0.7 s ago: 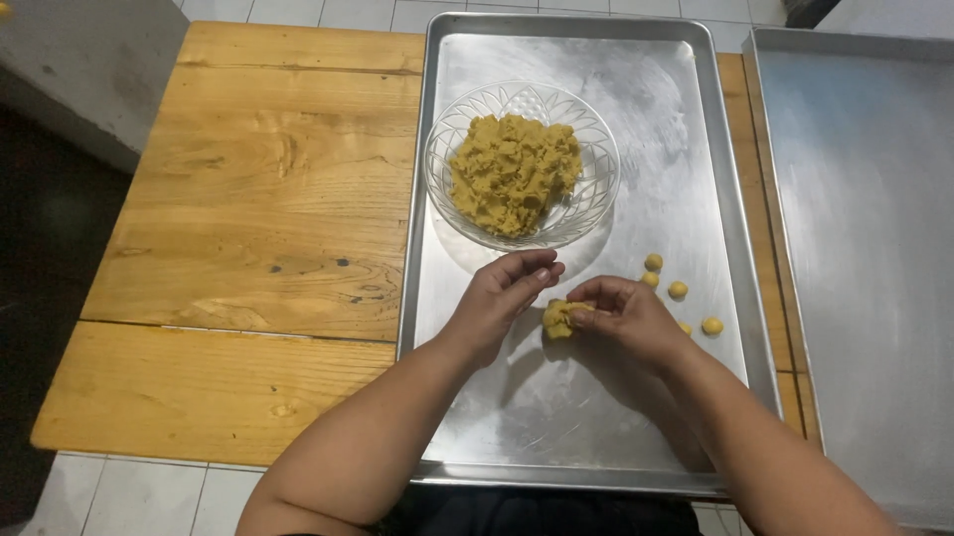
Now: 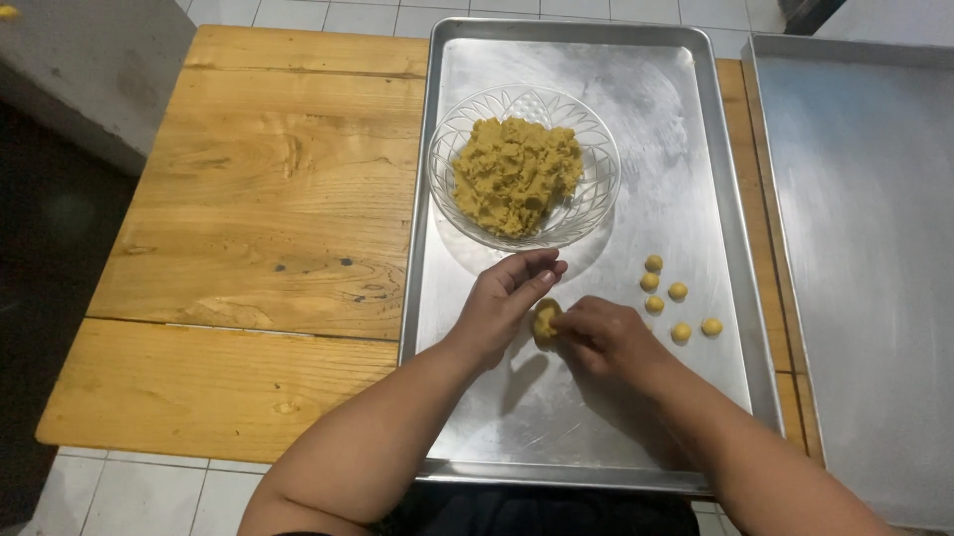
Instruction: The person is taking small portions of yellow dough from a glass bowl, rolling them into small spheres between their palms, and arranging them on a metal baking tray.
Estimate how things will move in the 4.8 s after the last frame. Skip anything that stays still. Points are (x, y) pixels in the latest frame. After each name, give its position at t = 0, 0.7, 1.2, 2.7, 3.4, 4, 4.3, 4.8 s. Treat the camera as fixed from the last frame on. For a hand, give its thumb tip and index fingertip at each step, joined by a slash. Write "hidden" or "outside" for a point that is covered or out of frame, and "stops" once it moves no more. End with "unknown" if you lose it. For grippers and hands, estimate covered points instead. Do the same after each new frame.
small yellow dough ball: hidden (557, 342) hidden hidden (506, 307) hidden hidden hidden
left hand: (552, 276)/(556, 251) (556, 273)/(600, 280) (499, 267)/(589, 279) (517, 266)/(588, 281) (448, 240)/(544, 231) (493, 261)/(610, 267) (474, 279)/(589, 256) (487, 324)/(579, 268)
right hand: (562, 337)/(549, 321) (560, 346)/(552, 333) (550, 361)/(540, 253) (545, 336)/(531, 335) (563, 317)/(562, 313) (522, 328)/(569, 234) (523, 343)/(567, 254) (530, 324)/(587, 244)

